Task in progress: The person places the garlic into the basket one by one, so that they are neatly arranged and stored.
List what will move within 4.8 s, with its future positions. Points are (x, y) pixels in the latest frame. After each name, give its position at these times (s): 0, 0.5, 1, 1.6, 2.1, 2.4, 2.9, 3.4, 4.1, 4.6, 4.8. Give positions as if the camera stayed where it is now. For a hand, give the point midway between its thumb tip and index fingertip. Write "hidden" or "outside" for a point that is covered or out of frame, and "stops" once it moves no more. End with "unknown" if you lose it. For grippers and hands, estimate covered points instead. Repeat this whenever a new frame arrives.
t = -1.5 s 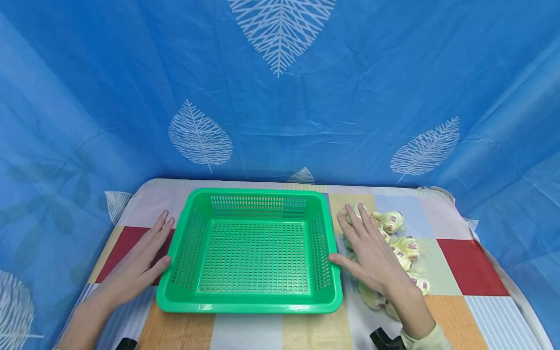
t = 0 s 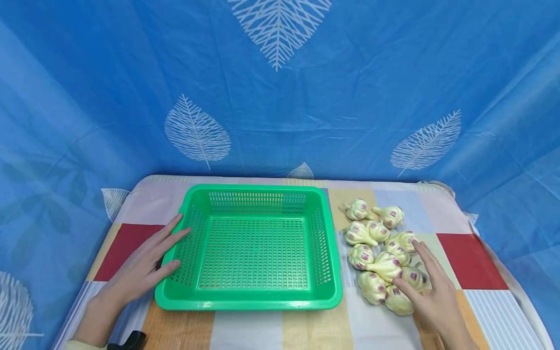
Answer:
garlic bulb with purple marks: (413, 279) (413, 279) (413, 279) (414, 278) (412, 278) (412, 278) (419, 271) (407, 253) (359, 238) (314, 230) (299, 230)
right hand: (406, 261) (430, 292) (432, 287) (417, 270) (414, 272) (414, 272) (423, 266) (412, 248) (362, 235) (314, 228) (298, 227)

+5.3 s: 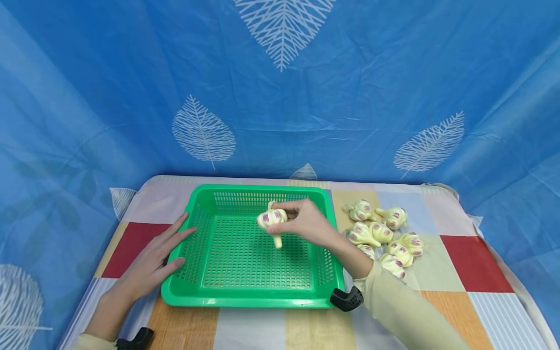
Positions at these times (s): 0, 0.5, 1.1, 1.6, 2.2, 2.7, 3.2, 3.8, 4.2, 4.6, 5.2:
garlic bulb with purple marks: (272, 221) (253, 221) (225, 223) (220, 220) (215, 218) (214, 220) (232, 225) stops
right hand: (270, 219) (251, 220) (224, 225) (219, 220) (212, 220) (214, 226) (227, 223) (245, 240) (269, 239) (294, 246) (339, 260)

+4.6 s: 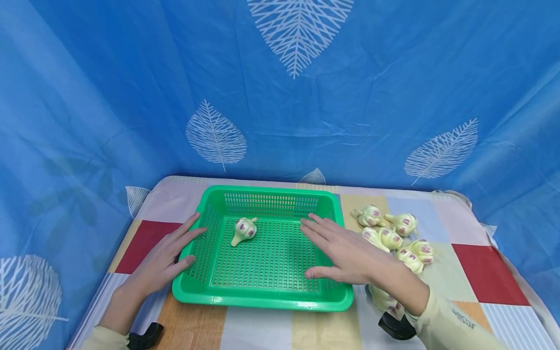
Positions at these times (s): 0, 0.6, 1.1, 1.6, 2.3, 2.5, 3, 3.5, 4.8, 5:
garlic bulb with purple marks: (412, 309) (412, 309) (412, 309) (412, 309) (412, 309) (413, 311) (413, 309) (412, 308) (393, 276) (384, 266)
right hand: (304, 249) (348, 264) (399, 282) (430, 301) (415, 304) (409, 300) (408, 304) (407, 302) (390, 273) (380, 266)

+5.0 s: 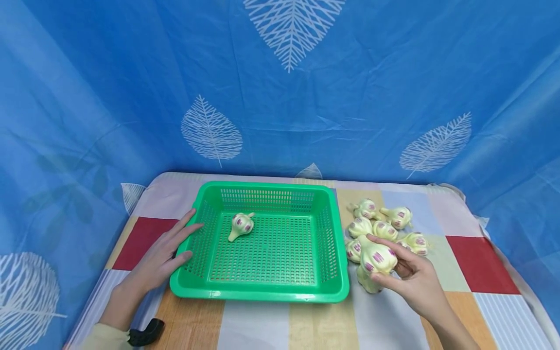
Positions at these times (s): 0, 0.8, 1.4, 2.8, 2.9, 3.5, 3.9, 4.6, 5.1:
garlic bulb with purple marks: (378, 258) (330, 232) (294, 221) (255, 227) (254, 227) (247, 225) stops
right hand: (375, 259) (326, 231) (287, 222) (253, 233) (252, 232) (245, 229) (245, 227) (268, 215) (306, 231)

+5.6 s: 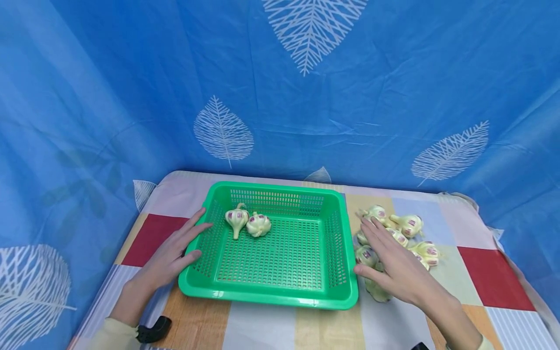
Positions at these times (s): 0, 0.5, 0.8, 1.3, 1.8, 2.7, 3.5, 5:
garlic bulb with purple marks: (427, 253) (427, 253) (427, 253) (427, 253) (427, 253) (427, 253) (426, 255) (428, 239)
right hand: (359, 244) (388, 258) (397, 269) (416, 290) (434, 291) (442, 242) (426, 247) (430, 234)

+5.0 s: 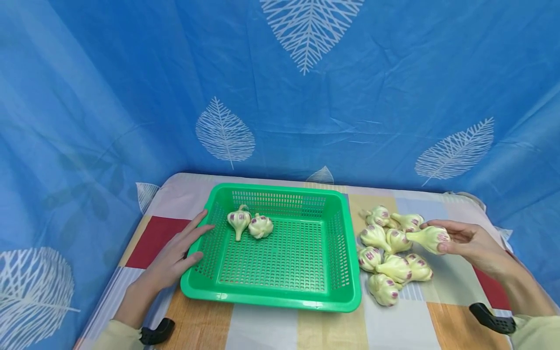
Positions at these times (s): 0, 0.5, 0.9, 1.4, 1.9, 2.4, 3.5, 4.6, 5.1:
garlic bulb with purple marks: (433, 239) (396, 228) (363, 223) (327, 222) (305, 219) (291, 218) (276, 221) stops
right hand: (436, 234) (399, 224) (365, 221) (327, 223) (303, 220) (287, 220) (272, 228) (273, 223) (284, 223)

